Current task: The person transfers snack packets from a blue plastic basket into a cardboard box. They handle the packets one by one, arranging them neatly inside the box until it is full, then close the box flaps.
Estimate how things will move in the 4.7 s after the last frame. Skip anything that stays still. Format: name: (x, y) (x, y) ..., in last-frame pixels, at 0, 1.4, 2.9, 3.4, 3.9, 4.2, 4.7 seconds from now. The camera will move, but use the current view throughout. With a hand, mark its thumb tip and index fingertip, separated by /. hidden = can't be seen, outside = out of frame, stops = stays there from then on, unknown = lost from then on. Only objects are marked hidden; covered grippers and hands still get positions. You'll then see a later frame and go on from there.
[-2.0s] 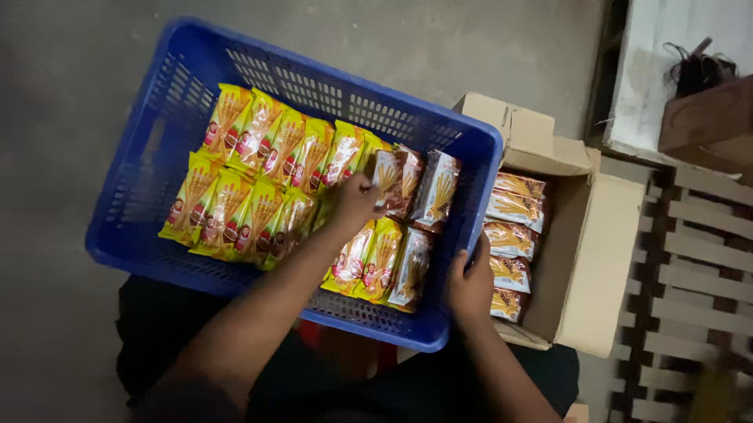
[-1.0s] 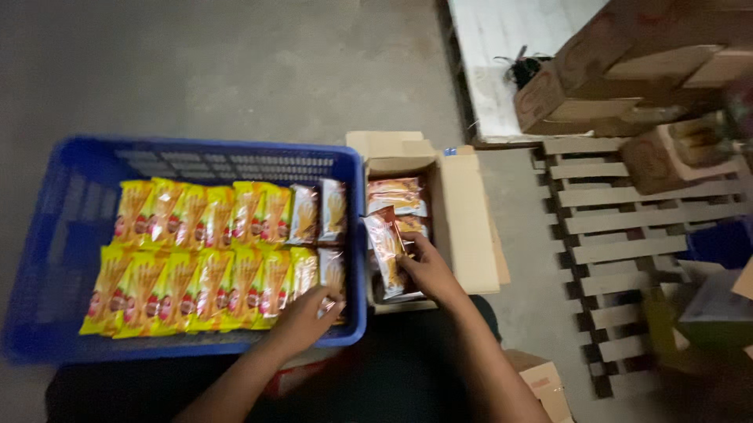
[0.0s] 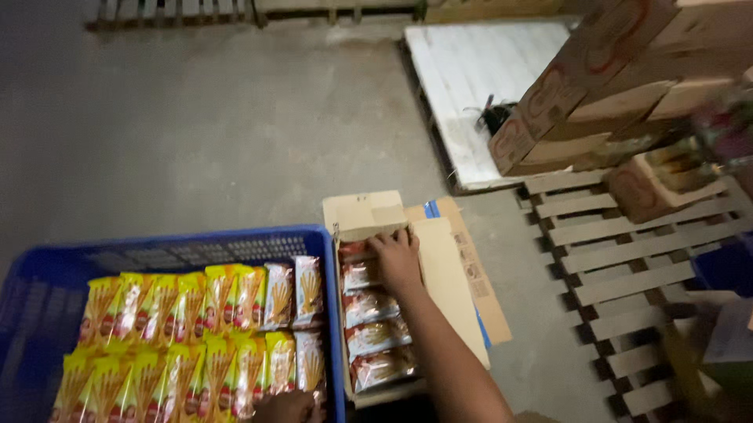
brown and white snack packet: (309, 363) (309, 363) (309, 363) (315, 368) (280, 372) (300, 381) (369, 346)
left hand: (318, 412)/(310, 417) (320, 412)/(316, 415) (304, 399)/(297, 412) (312, 391)/(301, 390) (277, 385)/(265, 374) (291, 420)/(287, 383) outside/(308, 416)
right hand: (382, 258)/(370, 246) (351, 280)/(353, 252) (348, 377)/(352, 362) (352, 374)/(361, 367) (353, 372)/(359, 365) (337, 376)/(335, 354) (392, 355)/(384, 333)

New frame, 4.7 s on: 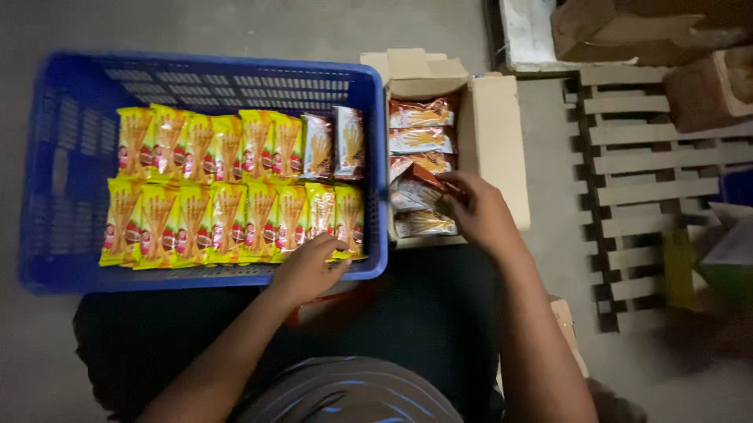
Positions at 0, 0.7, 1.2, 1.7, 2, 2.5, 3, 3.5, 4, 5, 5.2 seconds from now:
brown and white snack packet: (348, 142) (348, 142) (348, 142) (348, 142) (348, 142) (348, 142) (346, 146) (350, 177) (377, 214) (416, 166) (417, 165)
left hand: (348, 263)/(351, 250) (350, 261)/(346, 256) (350, 262)/(346, 256) (350, 261)/(345, 255) (337, 245)/(340, 247) (338, 160)/(337, 171) (341, 172)/(328, 176) (337, 206)/(328, 184) (365, 250)/(357, 219) (366, 267)/(357, 265) (367, 268)/(355, 267)
right hand: (441, 201)/(435, 180) (416, 224)/(415, 215) (402, 219)/(392, 191) (397, 202)/(396, 183) (378, 203)/(388, 175) (378, 203)/(389, 178) (381, 203)/(388, 179) (380, 203)/(387, 179) (386, 222)/(395, 200) (425, 202)/(416, 184) (427, 196)/(416, 181)

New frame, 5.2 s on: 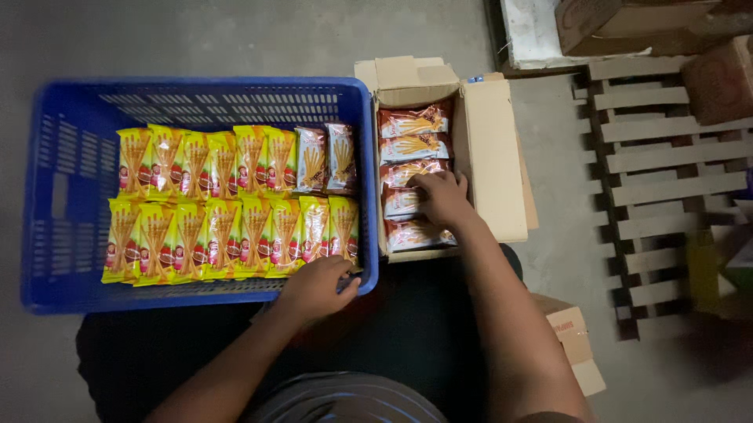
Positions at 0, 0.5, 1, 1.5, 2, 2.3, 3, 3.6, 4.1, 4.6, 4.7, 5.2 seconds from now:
brown and white snack packet: (341, 157) (341, 157) (341, 157) (341, 157) (341, 157) (341, 157) (330, 159) (349, 219) (414, 222) (407, 147) (406, 148) (412, 147)
left hand: (358, 283)/(347, 281) (358, 283)/(348, 282) (358, 282)/(346, 282) (355, 281)/(353, 275) (317, 192)/(321, 192) (334, 175)/(329, 183) (330, 179)/(320, 189) (338, 253)/(344, 235) (353, 283)/(345, 266) (349, 279)/(344, 276) stops
right hand: (423, 205)/(412, 190) (381, 208)/(395, 180) (379, 213)/(395, 182) (367, 215)/(382, 190) (363, 214)/(380, 193) (373, 218)/(384, 196) (369, 217)/(380, 197) (378, 216)/(372, 203) (422, 226)/(430, 205) (424, 170)/(412, 157) (418, 174)/(409, 161) (391, 183)/(402, 152)

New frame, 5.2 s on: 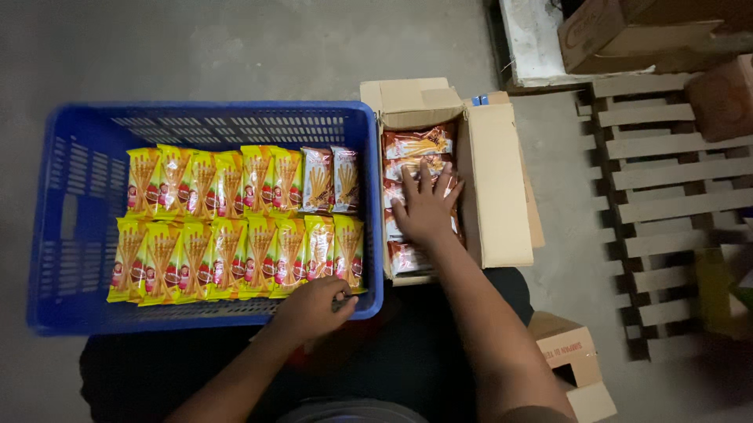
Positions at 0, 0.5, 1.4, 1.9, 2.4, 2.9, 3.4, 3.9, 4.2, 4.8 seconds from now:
brown and white snack packet: (316, 179) (316, 179) (316, 179) (316, 179) (315, 179) (323, 197) (346, 250) (410, 261) (439, 208) (411, 164)
left hand: (353, 302)/(346, 298) (352, 303)/(346, 297) (320, 262)/(330, 265) (293, 190)/(289, 202) (311, 197)/(295, 204) (309, 225)/(303, 224) (331, 273)/(321, 264) (352, 301)/(349, 291) (347, 286)/(342, 292) (343, 287)/(342, 293)
right hand: (394, 202)/(405, 171) (381, 208)/(395, 175) (379, 216)/(389, 199) (377, 218)/(380, 218) (377, 220)/(378, 220) (379, 217)/(386, 208) (379, 228)/(377, 215) (423, 258)/(429, 237) (444, 202)/(450, 186) (411, 164)/(403, 156)

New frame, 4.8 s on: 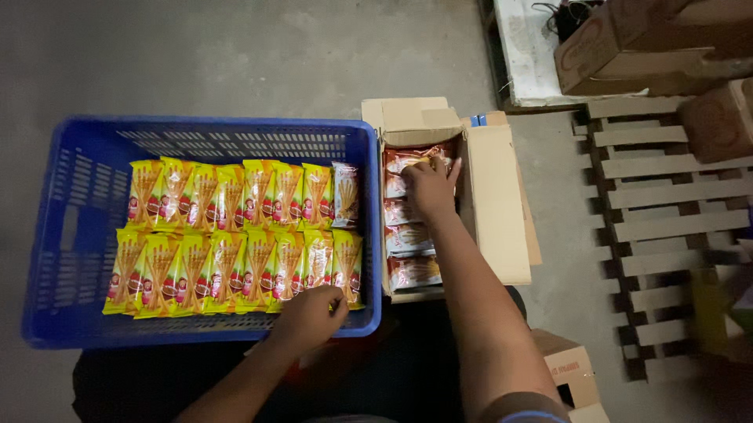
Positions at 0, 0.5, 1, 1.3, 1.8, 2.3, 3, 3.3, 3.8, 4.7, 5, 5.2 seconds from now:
brown and white snack packet: (345, 194) (345, 194) (345, 194) (345, 194) (345, 194) (344, 191) (333, 216) (323, 250) (357, 283) (470, 211) (432, 175) (417, 155)
left hand: (343, 305)/(341, 312) (345, 304)/(337, 312) (344, 304)/(335, 314) (347, 302)/(340, 310) (323, 258)/(325, 264) (348, 213)/(339, 216) (328, 225)/(322, 227) (310, 275)/(304, 260) (339, 311)/(334, 286) (384, 327)/(392, 300) (386, 326)/(393, 297) (385, 324)/(390, 293)
right hand: (411, 184)/(404, 175) (388, 199)/(397, 170) (386, 207)/(390, 179) (386, 217)/(392, 197) (369, 236)/(384, 216) (373, 237)/(382, 221) (371, 237)/(383, 218) (369, 238)/(382, 219) (375, 275)/(378, 255) (482, 224)/(489, 203) (459, 196)/(448, 165) (440, 164)/(427, 148)

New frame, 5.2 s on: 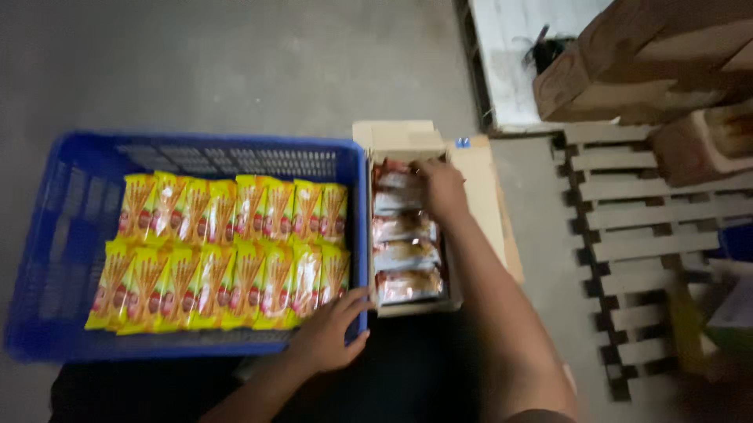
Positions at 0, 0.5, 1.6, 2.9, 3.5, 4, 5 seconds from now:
right hand: (423, 184)/(411, 169) (419, 180)/(402, 161) (390, 195)/(389, 169) (436, 148)/(454, 135) (419, 225)/(425, 190) (462, 295)/(463, 289) (411, 317)/(414, 290)

